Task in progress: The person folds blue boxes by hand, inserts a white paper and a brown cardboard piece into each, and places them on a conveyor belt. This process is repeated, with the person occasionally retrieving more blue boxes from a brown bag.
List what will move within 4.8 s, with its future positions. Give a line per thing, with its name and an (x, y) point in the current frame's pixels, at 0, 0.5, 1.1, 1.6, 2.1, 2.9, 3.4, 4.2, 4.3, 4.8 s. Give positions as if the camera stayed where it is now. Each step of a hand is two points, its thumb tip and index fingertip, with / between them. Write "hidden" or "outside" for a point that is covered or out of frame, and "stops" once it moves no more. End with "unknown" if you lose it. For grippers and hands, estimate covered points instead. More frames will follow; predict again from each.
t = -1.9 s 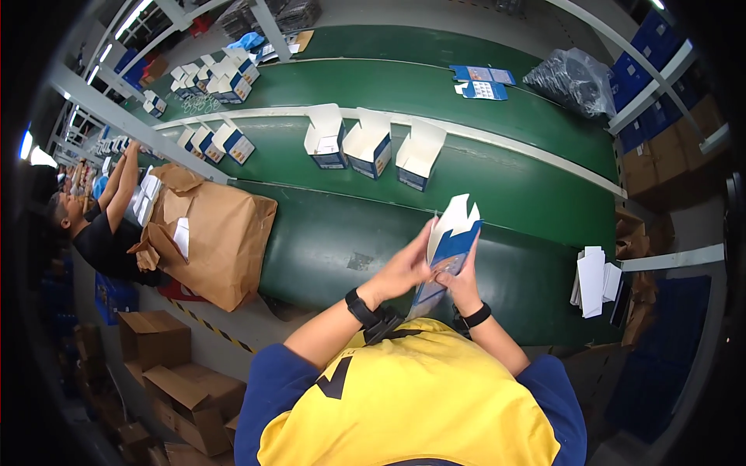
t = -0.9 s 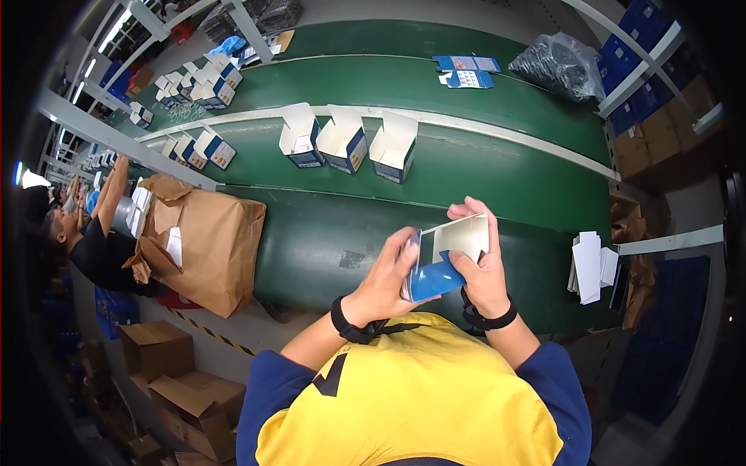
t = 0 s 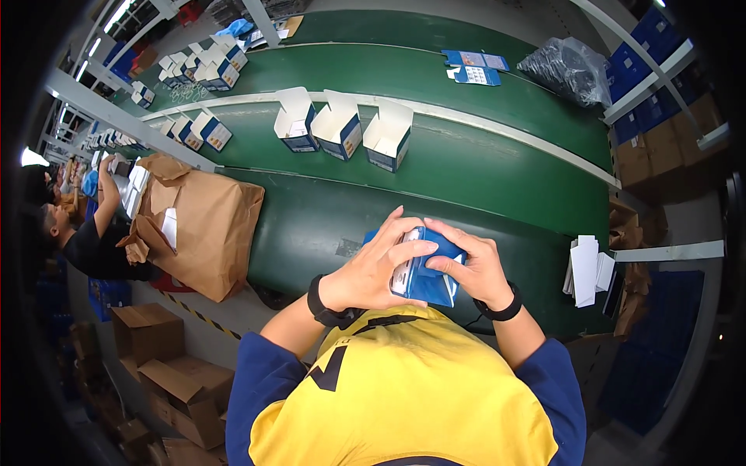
blue folding box with white interior: (427, 266) (448, 259) (433, 196) (393, 144) stops
stack of flat blue boxes: hidden hidden hidden hidden hidden (471, 461) (471, 461) (461, 453) (457, 457) (506, 436)
brown paper bag of boxes: hidden hidden hidden (486, 419) (469, 442) (494, 460) stops
left hand: (424, 305)/(435, 246) (454, 301)/(430, 214) (371, 239)/(386, 201) (357, 284)/(371, 257) (465, 373)/(483, 362) (474, 435)/(480, 437) (484, 430)/(478, 431) (481, 446)/(479, 439) (475, 451)/(476, 444) (521, 441)/(534, 419)
right hand: (430, 267)/(429, 224) (500, 254)/(468, 192) (435, 214)/(441, 187) (439, 201)/(474, 181) (448, 435)/(447, 436) outside/(472, 463) (482, 457)/(475, 450) (453, 465)/(450, 461) outside/(441, 465) (493, 463)/(497, 449)

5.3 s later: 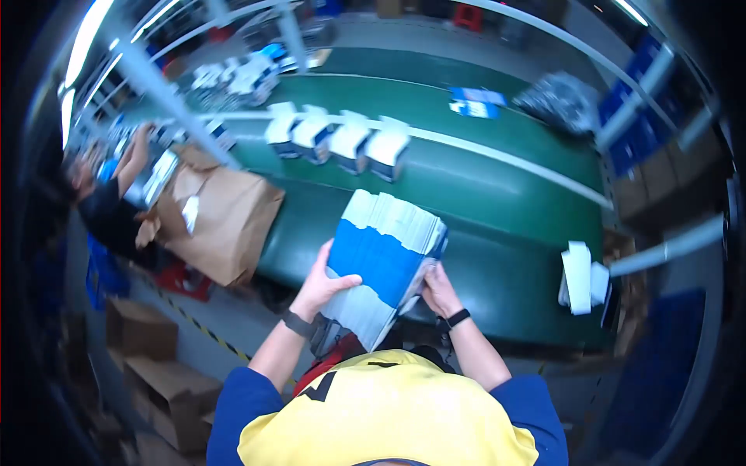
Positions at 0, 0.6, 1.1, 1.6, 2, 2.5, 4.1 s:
stack of flat blue boxes: (380, 262) (349, 223) (354, 227) (354, 227) (354, 227) (351, 217) (375, 222)
left hand: (363, 280)/(345, 236) (385, 266)/(379, 233) (348, 217)/(343, 211) (348, 219)/(341, 209) (346, 216)/(336, 215) (335, 202)/(345, 204) (359, 205)/(349, 179)
right hand: (426, 268)/(420, 256) (419, 264)/(411, 262) (352, 198)/(348, 197) (346, 205)/(337, 203) (355, 212)/(349, 205) (336, 191)/(327, 179) (392, 222)/(396, 208)

